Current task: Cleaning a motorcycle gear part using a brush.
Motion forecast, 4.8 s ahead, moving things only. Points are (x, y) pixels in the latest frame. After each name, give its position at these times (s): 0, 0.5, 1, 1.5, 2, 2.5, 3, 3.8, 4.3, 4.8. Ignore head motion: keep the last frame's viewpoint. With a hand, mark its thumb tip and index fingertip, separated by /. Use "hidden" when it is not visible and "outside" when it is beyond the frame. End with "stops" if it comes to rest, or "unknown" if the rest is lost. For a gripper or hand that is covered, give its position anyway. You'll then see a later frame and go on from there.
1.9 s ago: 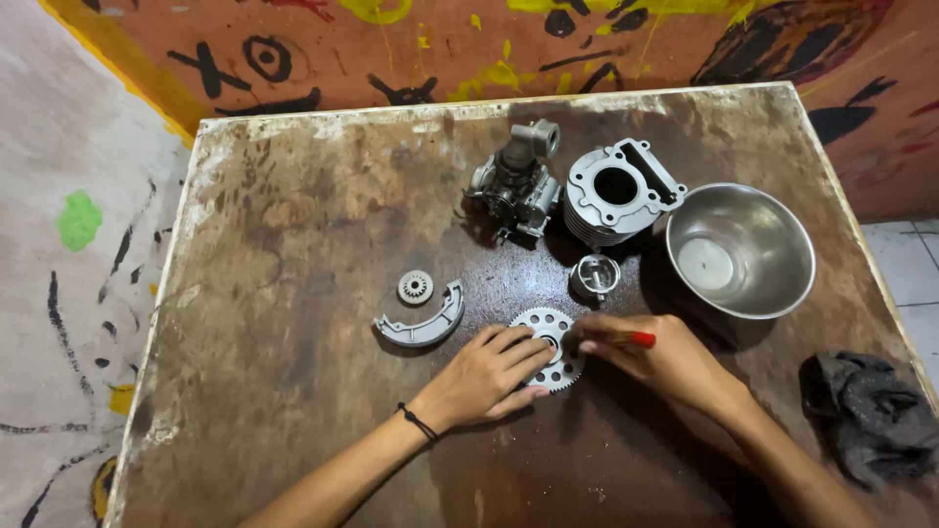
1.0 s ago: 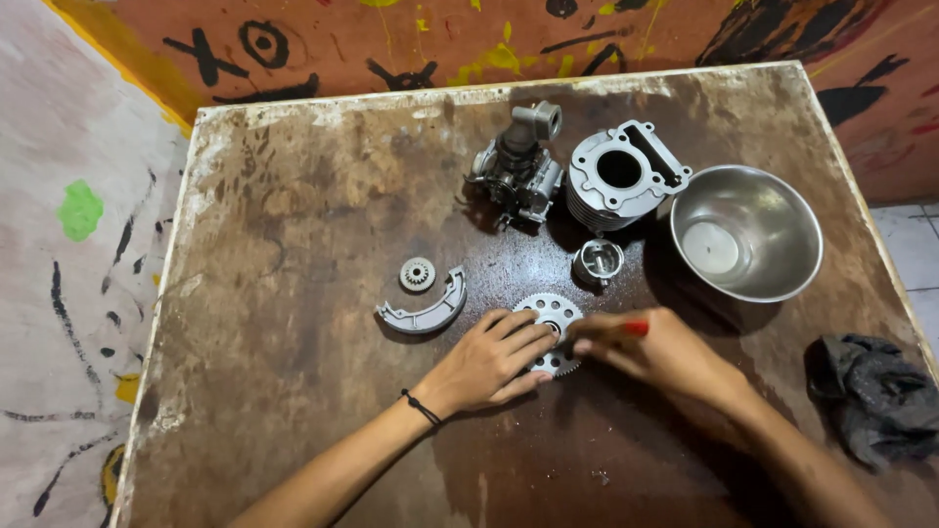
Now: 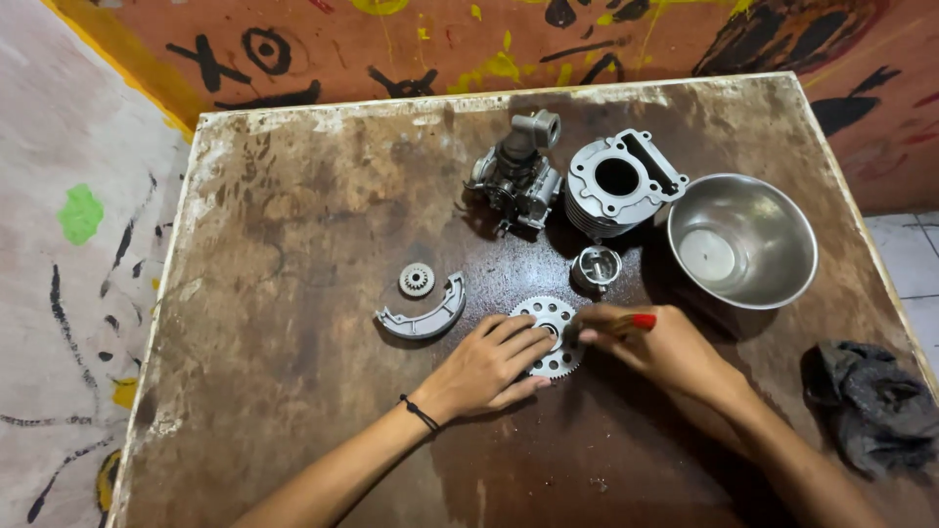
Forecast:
wooden brush with red tip: (609, 327) (607, 343) (614, 322) (611, 334) (610, 323) (609, 342) (604, 348) (607, 321) (599, 354) (609, 332)
left hand: (544, 383)/(549, 337) (544, 382)/(550, 336) (543, 383)/(551, 339) (545, 382)/(551, 337) (544, 383)/(550, 339) (545, 383)/(549, 337) (546, 386)/(552, 339) (546, 385)/(551, 339) (549, 389)/(550, 339) (548, 406)/(557, 348)
right hand: (587, 338)/(579, 317) (586, 365)/(569, 342) (589, 334)/(581, 309) (590, 357)/(576, 334) (587, 335)/(580, 313) (588, 362)/(574, 339) (584, 365)/(574, 345) (585, 334)/(581, 305) (582, 377)/(571, 354) (590, 347)/(581, 323)

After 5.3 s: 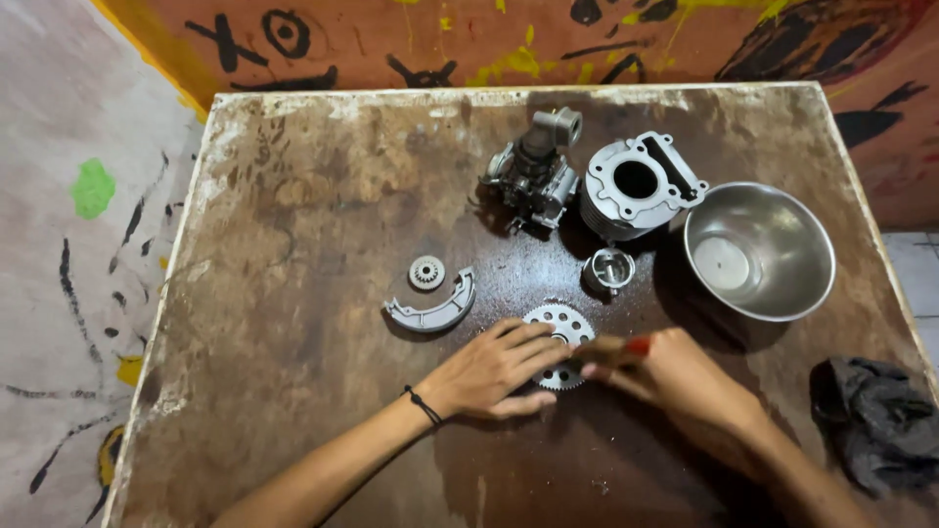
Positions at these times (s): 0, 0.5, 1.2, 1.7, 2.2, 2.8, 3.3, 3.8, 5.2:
wooden brush with red tip: (610, 351) (612, 352) (604, 366) (611, 342) (608, 357) (610, 349) (603, 371) (620, 336) (612, 351)
left hand: (552, 399)/(567, 344) (533, 380)/(556, 352) (546, 384)/(559, 349) stops
right hand: (593, 375)/(578, 347) (594, 373)/(579, 348) (590, 385)/(577, 357) (594, 359)/(589, 336) (593, 373)/(581, 349) (593, 362)/(581, 341) (589, 390)/(576, 366) (601, 350)/(594, 330) (590, 377)/(574, 352)

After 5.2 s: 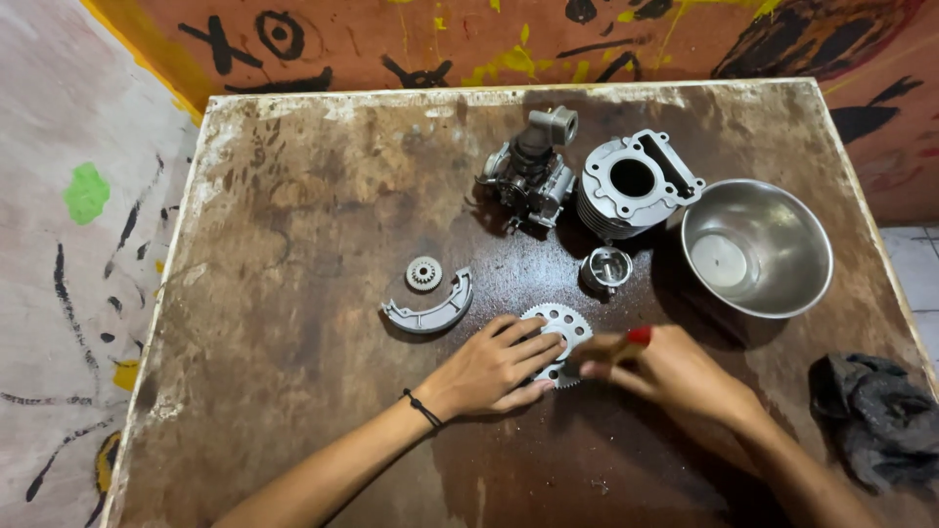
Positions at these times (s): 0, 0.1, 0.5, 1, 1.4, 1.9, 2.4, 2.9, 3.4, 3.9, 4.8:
wooden brush with red tip: (612, 349) (621, 329) (618, 334) (614, 338) (622, 327) (608, 356) (614, 338) (604, 356) (618, 329) (606, 358) (607, 344)
right hand: (589, 375)/(574, 350) (593, 345)/(588, 326) (596, 351)/(590, 328) (592, 352)/(583, 329) (599, 340)/(593, 317) (589, 378)/(580, 357) (595, 352)/(590, 329) (587, 379)/(577, 355) (594, 341)/(593, 318) (581, 388)/(570, 365) (592, 364)/(579, 337)

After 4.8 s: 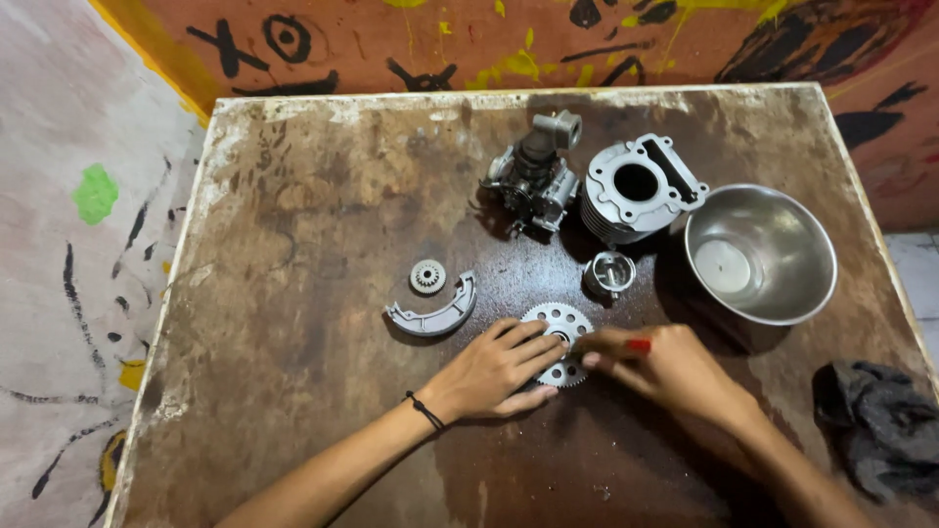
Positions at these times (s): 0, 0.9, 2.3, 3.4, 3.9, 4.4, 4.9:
wooden brush with red tip: (610, 348) (622, 329) (605, 364) (609, 348) (616, 336) (613, 348) (616, 333)
right hand: (595, 368)/(583, 340) (601, 343)/(592, 315) (587, 385)/(575, 360) (587, 369)/(578, 344) (596, 353)/(589, 331) (593, 369)/(586, 352) (593, 346)/(589, 323)

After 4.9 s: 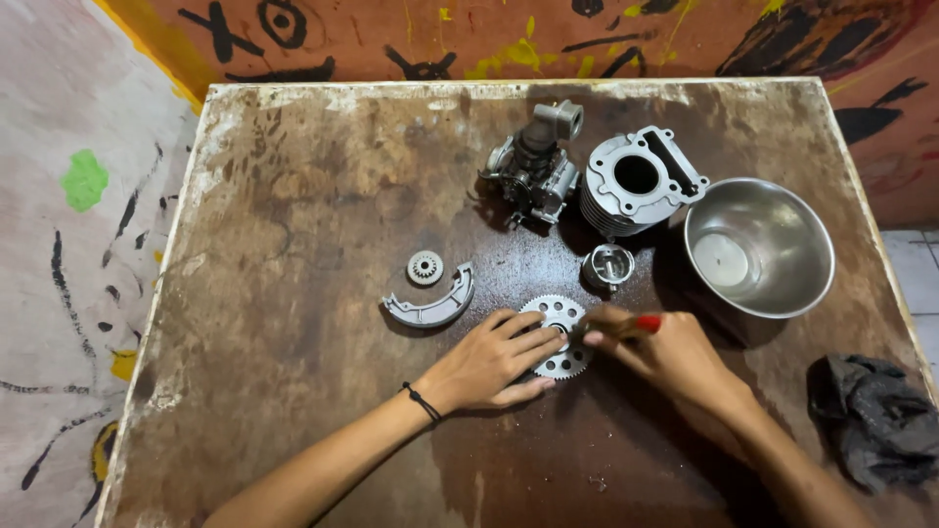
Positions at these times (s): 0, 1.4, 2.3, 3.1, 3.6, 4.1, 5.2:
wooden brush with red tip: (616, 329) (608, 349) (613, 340) (616, 333) (615, 334) (605, 350) (622, 322)
right hand: (593, 341)/(589, 318) (589, 370)/(577, 344) (598, 356)/(582, 333) (592, 350)/(581, 331) (592, 348)/(578, 325) (588, 372)/(574, 345) (596, 338)/(593, 319)

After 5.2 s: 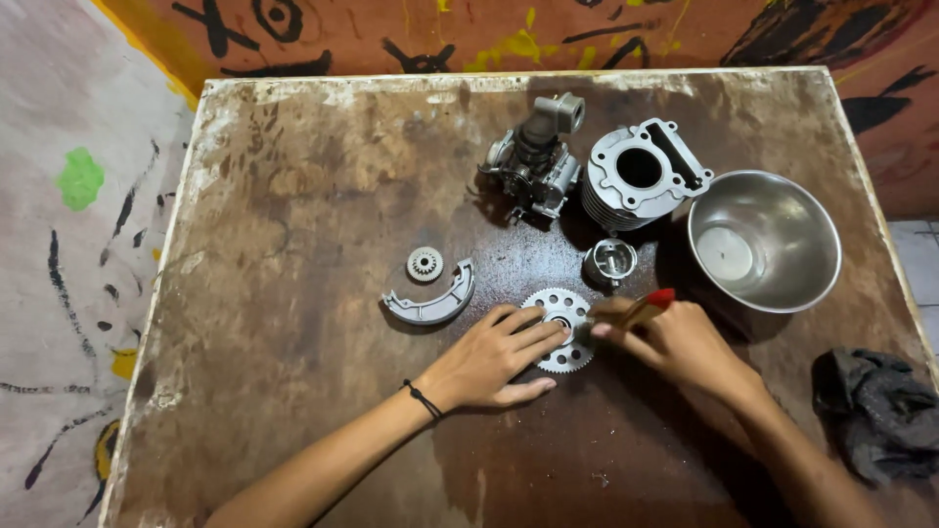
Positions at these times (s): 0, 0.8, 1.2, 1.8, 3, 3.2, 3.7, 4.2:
wooden brush with red tip: (627, 315) (632, 306) (625, 318) (629, 309) (616, 346) (623, 316) (616, 337) (627, 311)
right hand: (600, 332)/(597, 313) (605, 320)/(602, 303) (600, 333)/(593, 314) (602, 318)/(597, 296) (592, 371)/(581, 348) (599, 329)/(596, 306) (594, 360)/(585, 339) (603, 322)/(600, 302)

